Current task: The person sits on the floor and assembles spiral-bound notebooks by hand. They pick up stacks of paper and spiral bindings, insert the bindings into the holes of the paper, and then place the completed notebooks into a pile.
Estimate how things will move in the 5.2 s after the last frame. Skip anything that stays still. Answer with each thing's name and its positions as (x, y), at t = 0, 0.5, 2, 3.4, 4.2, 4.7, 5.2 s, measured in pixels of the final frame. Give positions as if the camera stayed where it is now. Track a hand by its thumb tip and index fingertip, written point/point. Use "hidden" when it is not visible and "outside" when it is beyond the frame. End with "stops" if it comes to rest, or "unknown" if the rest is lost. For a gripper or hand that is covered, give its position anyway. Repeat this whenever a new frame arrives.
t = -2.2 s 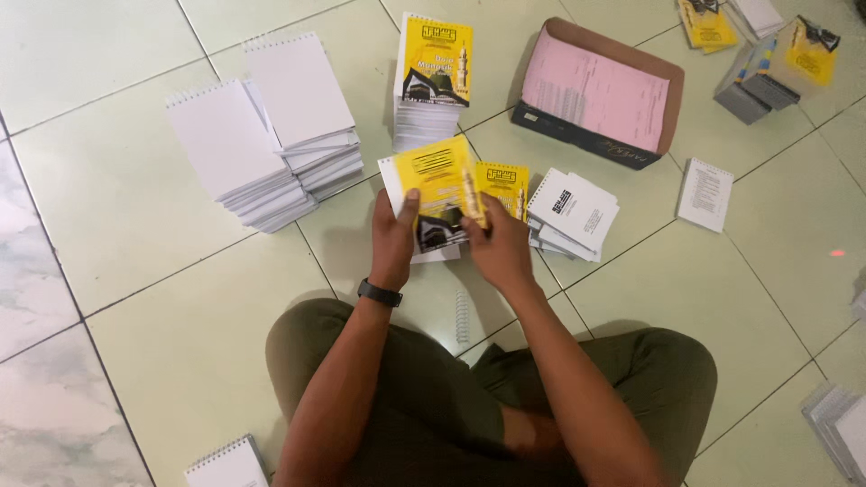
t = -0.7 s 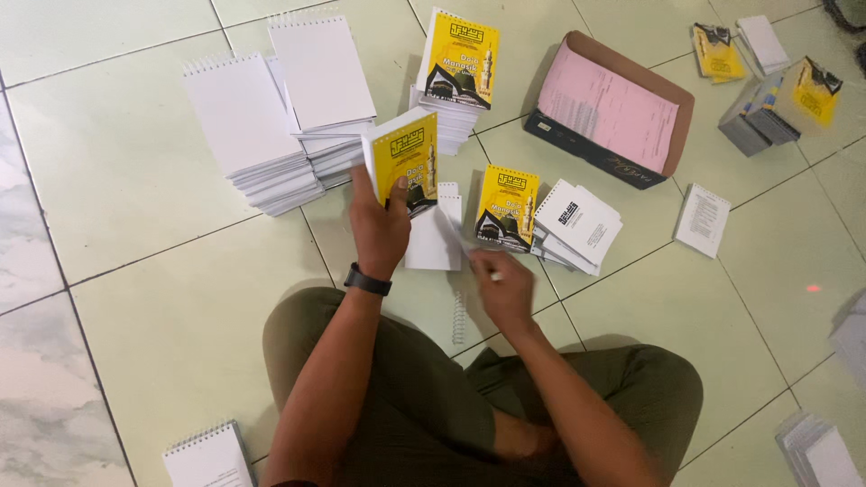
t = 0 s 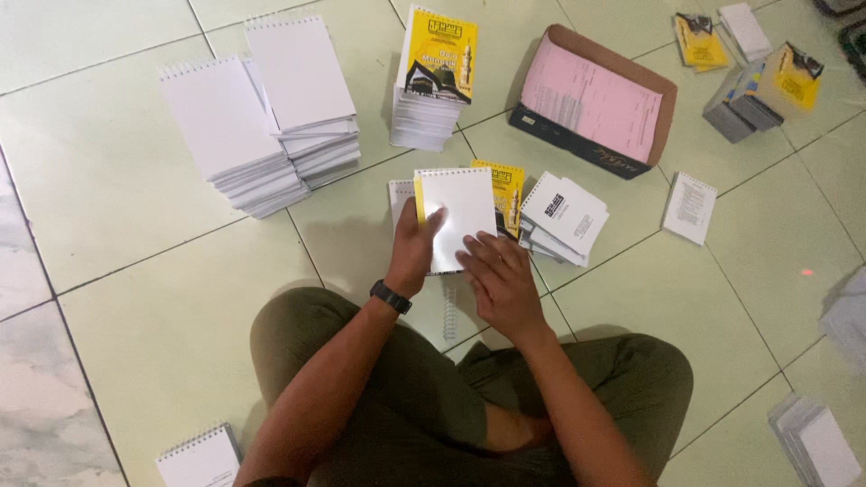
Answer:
punched page block with yellow cover: (453, 219) (528, 268) (444, 184) (456, 192) (500, 248) (492, 256) (492, 259)
white spiral binding wire: (449, 310) hidden (489, 293) (503, 292) (586, 237) (528, 216) (526, 221)
left hand: (438, 208)/(438, 195) (501, 274)/(497, 252) (438, 192)/(424, 183) (448, 198)/(438, 190) (501, 252)/(497, 239) (490, 254)/(495, 238) (486, 260)/(493, 241)
right hand: (467, 273)/(455, 253) (531, 287)/(536, 275) (491, 304)/(496, 275) (512, 289)/(498, 285) (578, 247)/(600, 215) (513, 216)/(522, 190) (514, 224)/(519, 209)

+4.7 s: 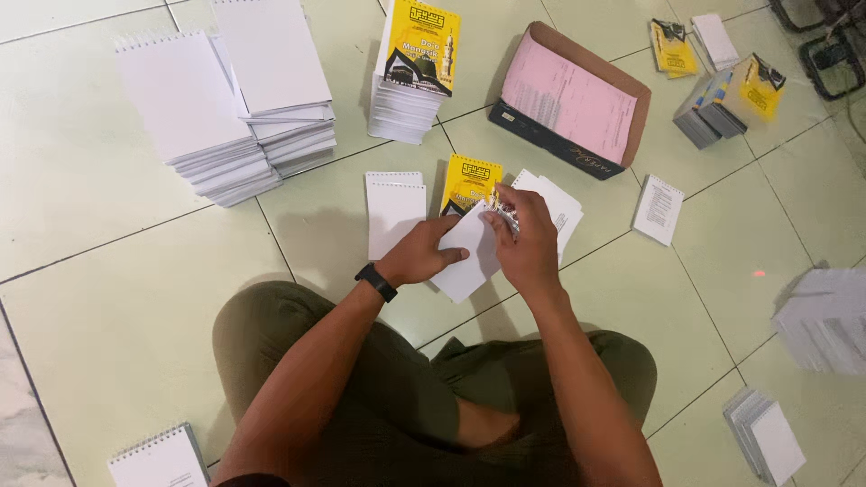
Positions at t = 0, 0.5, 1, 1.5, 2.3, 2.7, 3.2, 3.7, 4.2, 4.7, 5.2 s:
punched page block with yellow cover: (468, 252) (468, 255) (465, 281) (460, 278) (456, 284) (458, 288) (458, 281) (458, 282) (453, 277) (451, 269) (454, 266)
white spiral binding wire: (505, 212) (503, 217) (508, 251) (502, 236) (501, 242) (505, 245) (501, 247) (503, 247) (498, 241) stops
left hand: (467, 250)/(472, 233) (462, 255)/(470, 237) (477, 269)/(489, 246) (471, 264)/(483, 240) (467, 270)/(479, 237) (474, 271)/(489, 245) (471, 268)/(477, 240) (472, 269)/(483, 245) (467, 261)/(476, 236) (467, 257)/(478, 230) (466, 253)/(479, 231)
right hand: (490, 212)/(500, 187) (491, 220)/(496, 206) (478, 250)/(482, 226) (480, 231)/(486, 229) (484, 238)/(489, 244) (487, 242)/(500, 248) (495, 247)/(501, 260) (492, 250)/(503, 255) (498, 255)/(507, 258) (501, 251)/(507, 256) (497, 247)/(505, 244)

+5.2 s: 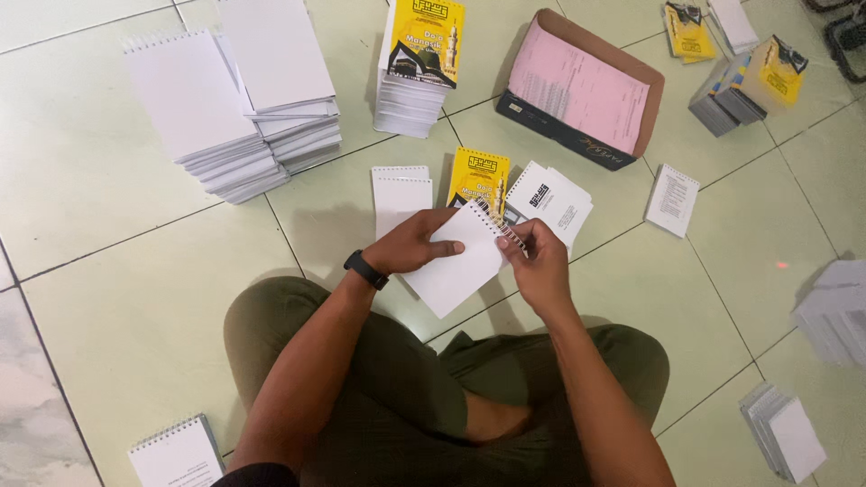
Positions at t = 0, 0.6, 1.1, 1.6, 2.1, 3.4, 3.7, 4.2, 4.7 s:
punched page block with yellow cover: (457, 260) (458, 271) (461, 274) stops
white spiral binding wire: (502, 227) (499, 233) (504, 233) (503, 234) (504, 239) (509, 240) (511, 239) (504, 242) (506, 246)
left hand: (468, 247)/(482, 224) (472, 260)/(482, 234) (479, 261)/(489, 233) (475, 262)/(486, 231) (474, 261)/(489, 229) (479, 260)/(491, 233) (480, 256)/(491, 234) (480, 259)/(491, 238) (482, 266)/(493, 239)
right hand: (501, 240)/(509, 237) (493, 239)/(500, 233) (499, 234)/(507, 232) (488, 234)/(495, 224) (487, 233)/(495, 228) (499, 256)/(520, 254) (507, 255)/(522, 253) (513, 266)/(525, 265) (507, 275)/(517, 255)

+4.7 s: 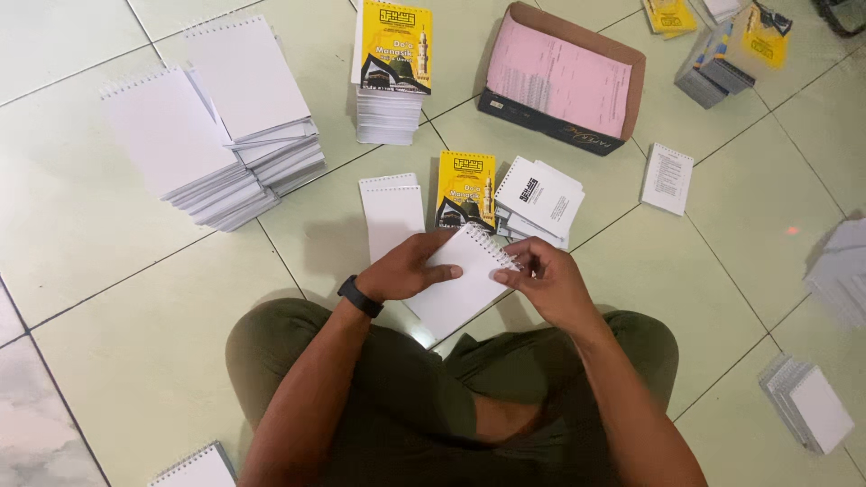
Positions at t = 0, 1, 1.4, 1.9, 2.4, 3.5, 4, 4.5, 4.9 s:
punched page block with yellow cover: (455, 281) (449, 235) (462, 249) (472, 264) (462, 276) (448, 274) (451, 281) (447, 274) (448, 272)
white spiral binding wire: (494, 246) (476, 285) (477, 271) (478, 254) (483, 253) (477, 246) (481, 249) (475, 245) (474, 243)
left hand: (469, 270)/(478, 241) (449, 261)/(463, 256) (450, 244)/(473, 239) (461, 269)/(473, 235) (460, 277)/(476, 251) (452, 268)/(467, 241) (457, 272)/(471, 241) (452, 266)/(465, 234) (448, 263)/(455, 235)
right hand: (497, 276)/(506, 254) (501, 277)/(525, 255) (498, 266)/(503, 258) (487, 267)/(484, 234) (476, 265)/(483, 251) (471, 267)/(493, 256) (464, 254)/(476, 247) (465, 256)/(478, 249) (475, 265)/(489, 253)

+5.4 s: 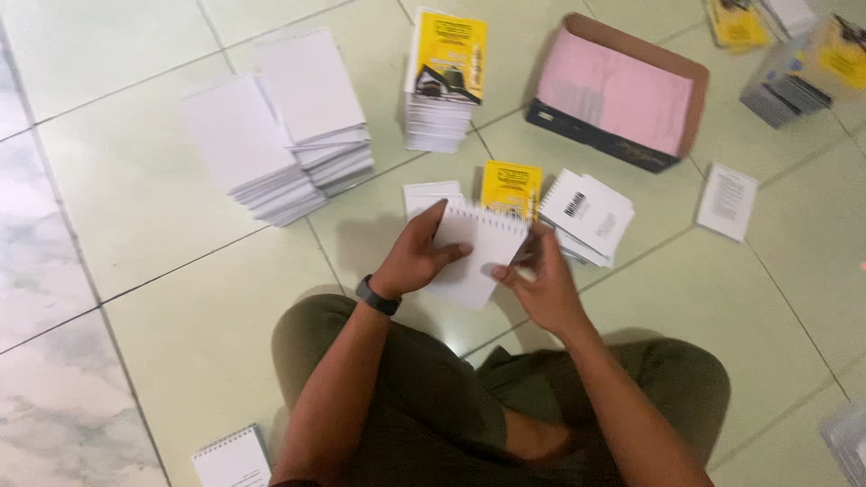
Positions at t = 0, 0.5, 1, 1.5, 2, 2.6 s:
punched page block with yellow cover: (474, 254) (292, 88) (321, 87) stops
white spiral binding wire: (487, 216) (247, 11) hidden hidden hidden hidden
blank white punched sheets: (428, 202) (428, 202) (428, 202) (468, 225) (528, 229) (527, 231)
left hand: (474, 245)/(473, 217) (385, 186)/(395, 189) (412, 188)/(414, 189) (442, 230)/(411, 220) (451, 228)/(420, 218) (446, 233)/(413, 224)
right hand: (492, 266)/(515, 230) (312, 103)/(322, 69) (260, 154)/(270, 125) (593, 245)/(599, 239) (615, 232)/(645, 223) (613, 223)/(645, 220)

